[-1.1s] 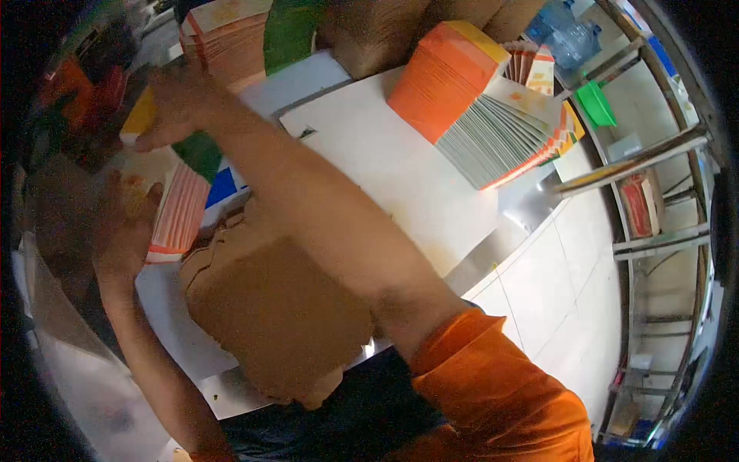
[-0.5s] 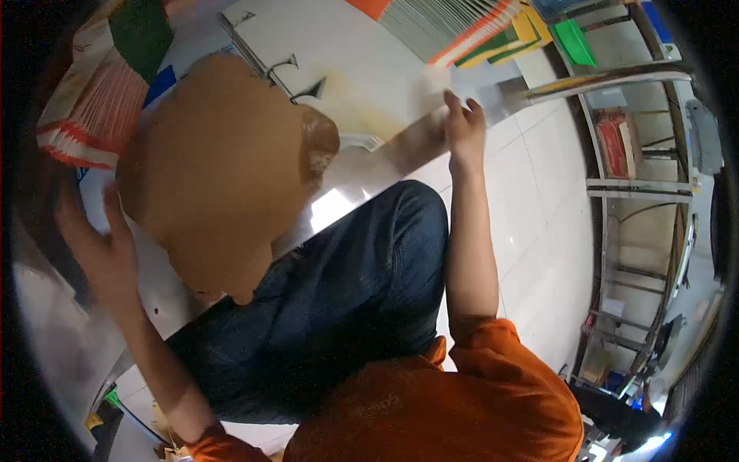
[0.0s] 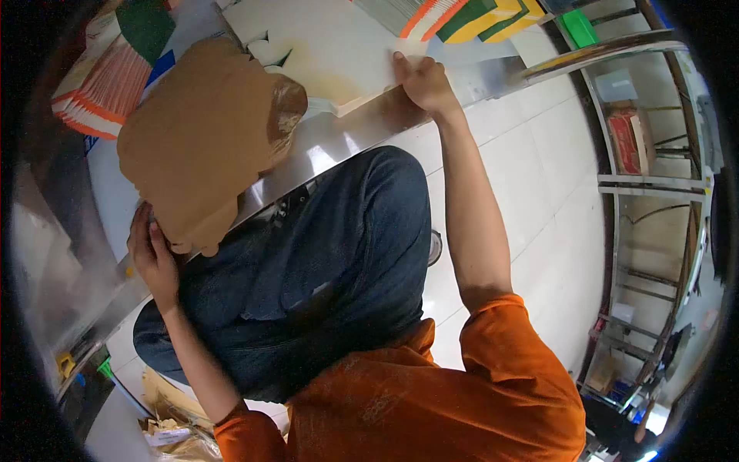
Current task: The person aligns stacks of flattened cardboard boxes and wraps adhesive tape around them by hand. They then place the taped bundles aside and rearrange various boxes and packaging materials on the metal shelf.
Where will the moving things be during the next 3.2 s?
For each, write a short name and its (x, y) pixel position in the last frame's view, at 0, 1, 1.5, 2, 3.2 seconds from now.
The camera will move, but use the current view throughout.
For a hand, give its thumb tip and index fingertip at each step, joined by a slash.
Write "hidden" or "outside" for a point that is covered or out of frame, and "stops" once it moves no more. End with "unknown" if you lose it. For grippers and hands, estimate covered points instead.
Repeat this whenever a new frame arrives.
stack of brown die-cut cardboard sheets: (208, 141) (181, 150) (174, 145) (168, 151) (159, 190)
left hand: (152, 222)/(144, 206) (142, 225)/(136, 207) (179, 244)/(138, 212) (184, 246)/(144, 214) (179, 326)/(127, 311)
right hand: (396, 56)/(414, 68) (258, 176)/(270, 152) (284, 129)/(289, 111) (277, 124)/(288, 106) (329, 185)/(353, 143)

